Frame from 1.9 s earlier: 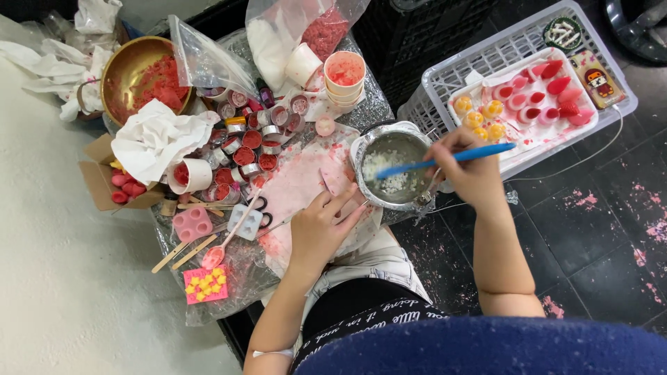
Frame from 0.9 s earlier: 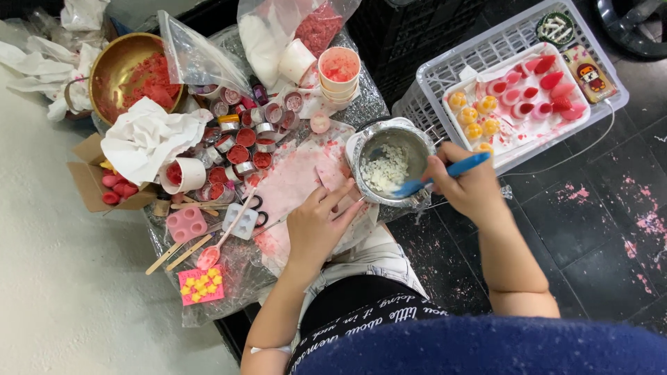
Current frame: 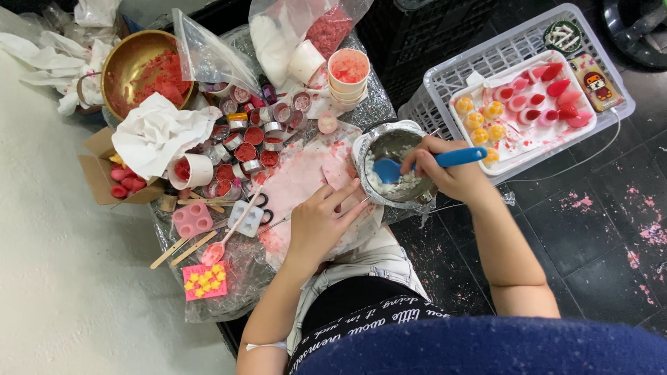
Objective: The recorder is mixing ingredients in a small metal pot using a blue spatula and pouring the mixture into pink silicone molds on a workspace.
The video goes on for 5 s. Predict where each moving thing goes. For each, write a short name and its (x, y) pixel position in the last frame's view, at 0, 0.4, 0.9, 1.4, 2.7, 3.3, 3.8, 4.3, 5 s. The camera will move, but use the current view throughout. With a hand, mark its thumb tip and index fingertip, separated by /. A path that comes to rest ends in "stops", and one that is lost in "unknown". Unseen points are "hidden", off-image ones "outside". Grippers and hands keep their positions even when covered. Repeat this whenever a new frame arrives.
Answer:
blue spatula: (431, 162) (445, 151) (436, 150) (436, 138) (453, 137) stops
small metal pot with wire handle: (397, 165) (397, 167) (397, 164) (400, 165) (408, 147) stops
small yellow dye bottle: (237, 119) (237, 119) (237, 119) (237, 119) (237, 119) (237, 119) (237, 119) (231, 134) (222, 157)
pink silicone mold with yellow stars: (204, 280) (204, 280) (204, 280) (204, 280) (220, 275) (229, 273) (231, 271) (216, 275) (216, 275)
left hand: (364, 208)/(357, 183) (361, 203)/(354, 179) (364, 204)/(355, 180) (361, 196)/(354, 173) (214, 263)/(204, 257) (224, 272)/(208, 269) (221, 261)/(208, 259) (232, 230)/(219, 225) (222, 208)/(204, 194)
right hand: (419, 152)/(417, 163) (433, 155)/(440, 150) (432, 138)/(435, 144) (424, 123)/(429, 128) (333, 197)/(328, 193) (255, 242)/(252, 236) (256, 181)/(250, 169) (234, 116)/(233, 102) (224, 171)/(220, 158)

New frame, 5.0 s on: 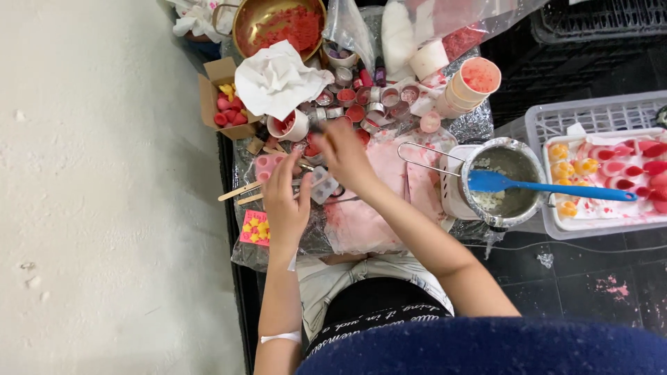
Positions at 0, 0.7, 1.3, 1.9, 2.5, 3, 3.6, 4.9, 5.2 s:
small yellow dye bottle: (324, 127) (367, 211) (418, 223) (526, 225) (534, 199) (530, 203) (531, 203) (547, 200) (542, 198)
black bottle cap: hidden (358, 209) (393, 214) (444, 212) (423, 218) (425, 216) (422, 215) (449, 202) (458, 202)
left hand: (311, 175)/(301, 156) (354, 200)/(351, 204) (397, 218)/(392, 210) (439, 199)/(434, 224) (420, 203)/(414, 224) (420, 203)/(416, 222) (420, 201)/(413, 222) (442, 213)/(444, 195) (448, 213)/(454, 194)
right hand: (319, 140)/(319, 127) (369, 197)/(363, 188) (406, 222)/(411, 215) (505, 230)/(518, 216) (510, 203)/(534, 195) (505, 205)/(528, 197) (504, 206)/(527, 201) (539, 199)/(542, 189) (531, 198)/(536, 188)

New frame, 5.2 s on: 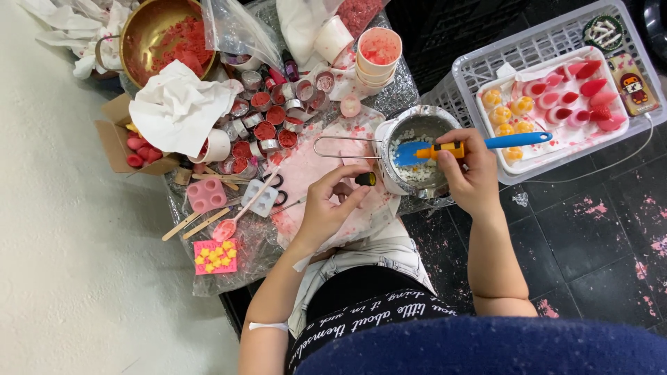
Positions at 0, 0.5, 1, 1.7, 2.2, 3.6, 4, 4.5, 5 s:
small yellow dye bottle: (443, 151) (407, 173) (379, 187) (366, 185) (357, 189) (241, 108) stops
black bottle cap: (366, 179) (376, 181) (356, 190) (342, 192) (336, 197) (236, 116) stops
left hand: (367, 191)/(367, 171) (379, 193)/(378, 170) (353, 177)/(361, 199) (355, 203)/(351, 183) (346, 205)/(341, 186) (360, 187)/(361, 162) (341, 189)/(341, 195) (373, 193)/(370, 166) (371, 190)/(369, 163)
right hand: (442, 151)/(443, 140) (406, 178)/(406, 165) (378, 195)/(384, 195) (363, 202)/(368, 172) (360, 195)/(362, 175) (490, 135)/(482, 144) (502, 136)/(489, 147) (490, 125)/(477, 141) (498, 128)/(485, 145)

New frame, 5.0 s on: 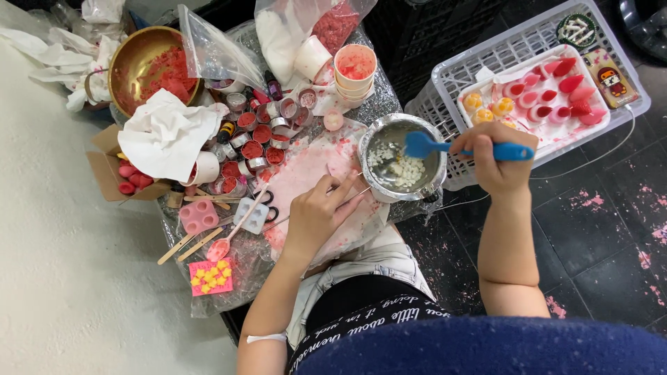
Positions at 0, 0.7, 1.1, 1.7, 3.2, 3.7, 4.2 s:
blue spatula: (468, 148) (468, 150) (450, 150) (441, 153) (451, 158) (451, 158) (446, 139)
right hand: (476, 129)/(466, 147) (467, 129)/(456, 146) (447, 146)/(449, 147) (463, 131)/(451, 150) (432, 191)/(425, 204) (468, 177)/(461, 163) (450, 139)/(450, 133)

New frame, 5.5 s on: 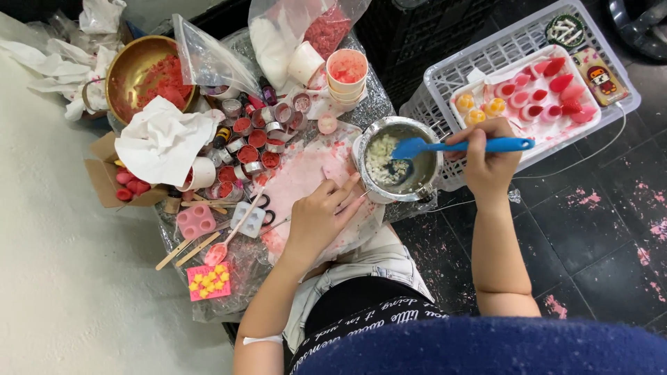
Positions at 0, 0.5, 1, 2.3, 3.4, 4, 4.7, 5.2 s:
blue spatula: (463, 146) (461, 142) (479, 145) (468, 148) (468, 150) stops
pink tweezers: hidden (329, 184) (329, 184) (329, 184) (329, 184) (329, 184) (329, 184) (321, 172)
left hand: (361, 201)/(358, 175) (368, 206)/(363, 179) (305, 197)/(303, 178) (259, 246)/(242, 236) (310, 210)/(292, 198) (323, 183)/(319, 177) (187, 177)/(184, 169) (330, 189)/(327, 185)
right hand: (471, 131)/(464, 133) (457, 124)/(451, 136) (472, 132)/(475, 134) (474, 125)/(473, 142) (475, 129)/(472, 142) (474, 134)/(470, 144) stops

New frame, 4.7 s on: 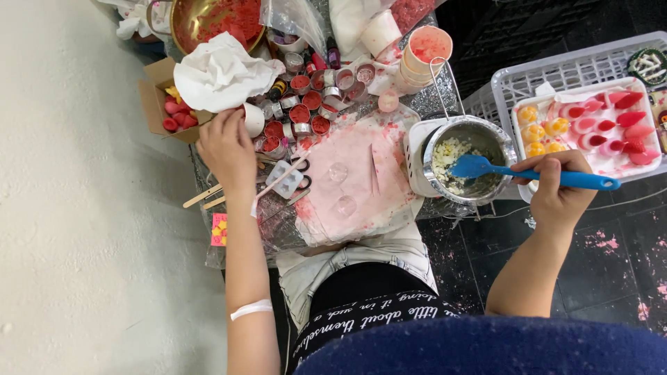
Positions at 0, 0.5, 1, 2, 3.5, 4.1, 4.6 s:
pink tweezers: (374, 170) (373, 156) (372, 157) (384, 156) stops
left hand: (243, 124)/(243, 115) (375, 175)/(373, 171) (373, 171)/(374, 169) (225, 121)/(219, 129) (409, 158)/(428, 131) (415, 187)/(418, 158) (413, 188)/(415, 159)
right hand: (553, 157)/(542, 167) (550, 158)/(540, 168) (549, 158)/(539, 168) (547, 162)/(560, 162) (557, 139)/(545, 157) (549, 145)/(541, 159) (526, 174)/(533, 170)

